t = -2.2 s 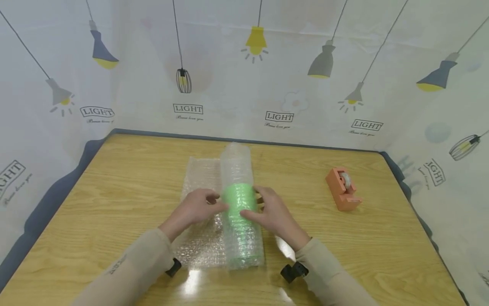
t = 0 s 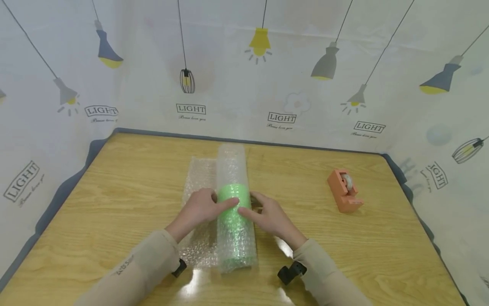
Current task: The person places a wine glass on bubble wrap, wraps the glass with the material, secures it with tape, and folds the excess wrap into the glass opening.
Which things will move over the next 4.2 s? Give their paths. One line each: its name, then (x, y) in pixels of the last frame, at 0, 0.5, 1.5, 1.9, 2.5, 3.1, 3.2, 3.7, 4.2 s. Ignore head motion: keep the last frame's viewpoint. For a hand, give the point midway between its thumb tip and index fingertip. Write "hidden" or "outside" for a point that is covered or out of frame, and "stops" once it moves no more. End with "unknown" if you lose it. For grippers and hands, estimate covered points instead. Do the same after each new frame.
green wine glass: (235, 214) (235, 213) (228, 214) (225, 213) (222, 214) (231, 212) stops
bubble wrap sheet: (226, 212) (225, 211) (221, 210) (218, 209) (215, 209) (226, 208) stops
left hand: (230, 200) (229, 197) (219, 193) (216, 191) (212, 192) (219, 195) (219, 195) (218, 195) (222, 196)

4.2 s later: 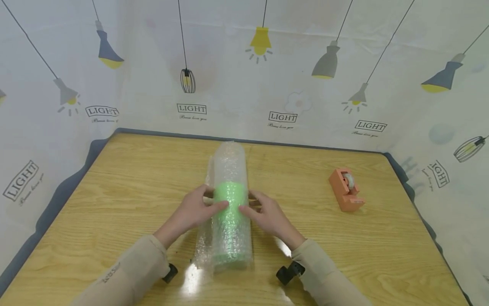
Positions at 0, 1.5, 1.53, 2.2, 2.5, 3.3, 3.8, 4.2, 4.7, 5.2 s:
green wine glass: (231, 212) (226, 212) (226, 212) (220, 213) (219, 212) (227, 213) (225, 212) (224, 212) (227, 213) (230, 212)
left hand: (224, 195) (216, 193) (216, 192) (214, 192) (211, 193) (224, 193) (222, 195) (221, 195) (223, 201) (220, 193)
right hand: (244, 196) (240, 197) (240, 197) (236, 198) (234, 199) (240, 196) (240, 198) (240, 198) (242, 198) (248, 195)

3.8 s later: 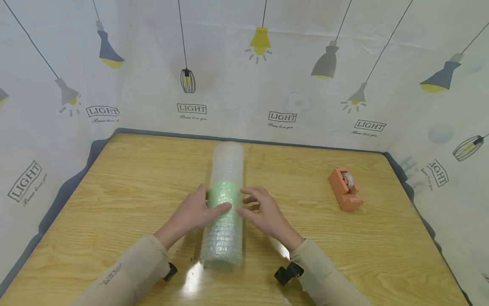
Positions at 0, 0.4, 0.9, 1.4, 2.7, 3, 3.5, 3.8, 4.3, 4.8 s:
green wine glass: (225, 212) (224, 211) (227, 212) (230, 211) (232, 211) (237, 212) (240, 212) (239, 212) (236, 214) (234, 214)
bubble wrap sheet: (225, 207) (224, 206) (227, 206) (230, 205) (232, 205) (236, 205) (240, 206) (239, 206) (236, 206) (234, 206)
left hand: (222, 194) (221, 194) (223, 201) (220, 193) (221, 199) (225, 201) (225, 201) (222, 196) (236, 195) (238, 198)

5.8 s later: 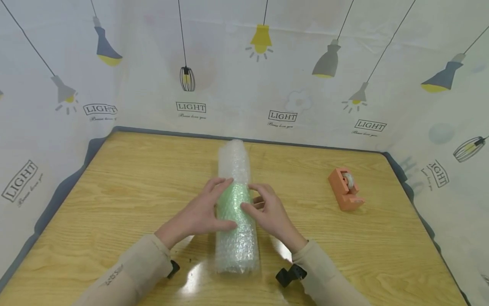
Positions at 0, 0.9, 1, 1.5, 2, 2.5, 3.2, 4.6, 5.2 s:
right hand: (245, 192) (242, 194) (242, 194) (251, 196) (286, 192) (324, 187) (353, 189) (344, 196) (348, 187)

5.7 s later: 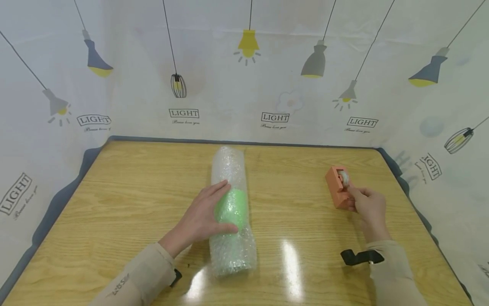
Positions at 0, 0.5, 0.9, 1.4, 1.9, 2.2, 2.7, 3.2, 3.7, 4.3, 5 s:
strip of clear tape: hidden hidden hidden (349, 203) (349, 204) (349, 204) (351, 204) (354, 204) (356, 207) (351, 210) (322, 212)
right hand: (343, 187) (348, 187) (351, 190) (347, 199) (345, 203) (345, 205) (347, 205) (350, 205) (352, 207) (347, 214) (318, 214)

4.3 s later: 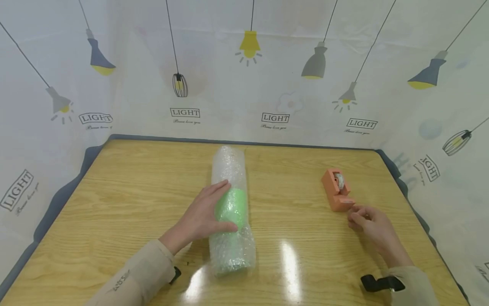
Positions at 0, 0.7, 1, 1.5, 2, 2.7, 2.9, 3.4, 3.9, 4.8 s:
strip of clear tape: (350, 211) (321, 212) (310, 210) (292, 207) (275, 204) (247, 203) (240, 203) (234, 202) stops
right hand: (346, 214) (317, 214) (306, 211) (291, 208) (275, 205) (249, 204) (243, 204) (236, 203) stops

